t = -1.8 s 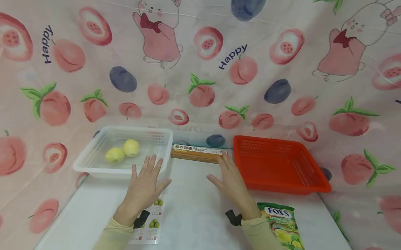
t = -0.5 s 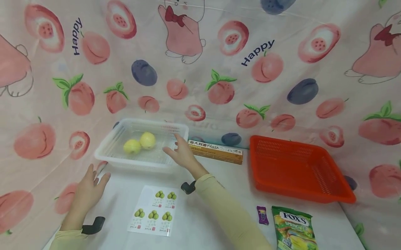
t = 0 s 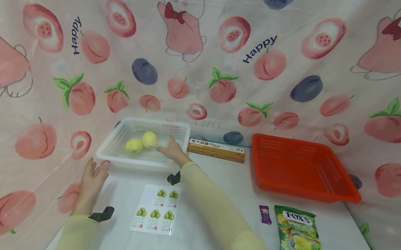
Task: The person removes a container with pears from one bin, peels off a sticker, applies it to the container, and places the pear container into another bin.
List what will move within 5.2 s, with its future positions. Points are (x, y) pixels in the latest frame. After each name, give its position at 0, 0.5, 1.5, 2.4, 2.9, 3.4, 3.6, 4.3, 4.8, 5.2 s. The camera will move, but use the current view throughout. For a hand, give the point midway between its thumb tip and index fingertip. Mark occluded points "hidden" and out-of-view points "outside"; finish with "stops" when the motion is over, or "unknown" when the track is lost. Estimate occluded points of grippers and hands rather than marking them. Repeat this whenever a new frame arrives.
clear plastic container with two pears: (150, 141) (150, 141) (149, 140) (153, 136) (162, 128) (198, 137) (214, 147) (224, 183) (222, 182) (221, 181)
left hand: (101, 160) (105, 156) (109, 154) (108, 155) (108, 156) (108, 156) (108, 156) (108, 156) (106, 158) (111, 170)
right hand: (166, 141) (165, 144) (166, 142) (174, 135) (189, 130) (228, 141) (245, 152) (255, 189) (250, 190) (249, 187)

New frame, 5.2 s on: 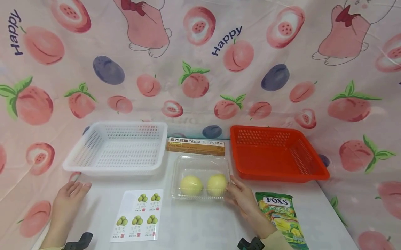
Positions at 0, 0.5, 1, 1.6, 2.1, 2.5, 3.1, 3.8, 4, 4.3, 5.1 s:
left hand: (82, 181) (111, 187) (123, 193) (129, 196) (129, 195) (128, 195) (130, 194) (131, 193) (131, 193) (129, 193) (127, 186)
right hand: (229, 180) (230, 177) (200, 190) (150, 209) (145, 204) (145, 204) (145, 198) (145, 197) (146, 197) (146, 197) (143, 191)

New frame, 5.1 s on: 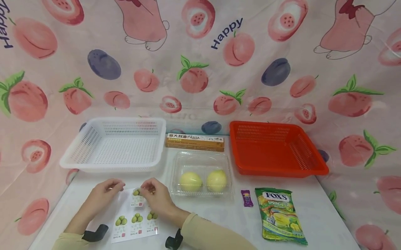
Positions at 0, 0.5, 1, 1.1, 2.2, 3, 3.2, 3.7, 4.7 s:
pear label sticker: (137, 197) (138, 190) (157, 178) (164, 173) (204, 157) (205, 165) stops
left hand: (126, 184) (133, 185) (154, 178) (161, 173) (201, 157) (201, 165) (200, 166) (200, 169) (180, 169)
right hand: (142, 188) (144, 179) (161, 167) (169, 162) (211, 156) (211, 164) (211, 165) (209, 168) (244, 150)

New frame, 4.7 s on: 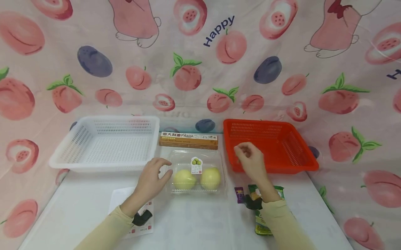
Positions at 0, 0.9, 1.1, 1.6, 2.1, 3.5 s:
clear plastic container with two pears: (197, 172) (197, 172) (197, 172) (196, 172) (196, 172) (194, 157)
pear label sticker: (197, 165) (197, 165) (197, 165) (196, 165) (196, 165) (196, 150)
left hand: (173, 167) (168, 175) (168, 175) (168, 169) (171, 170) (167, 159)
right hand: (237, 148) (319, 158) (318, 159) (314, 161) stops

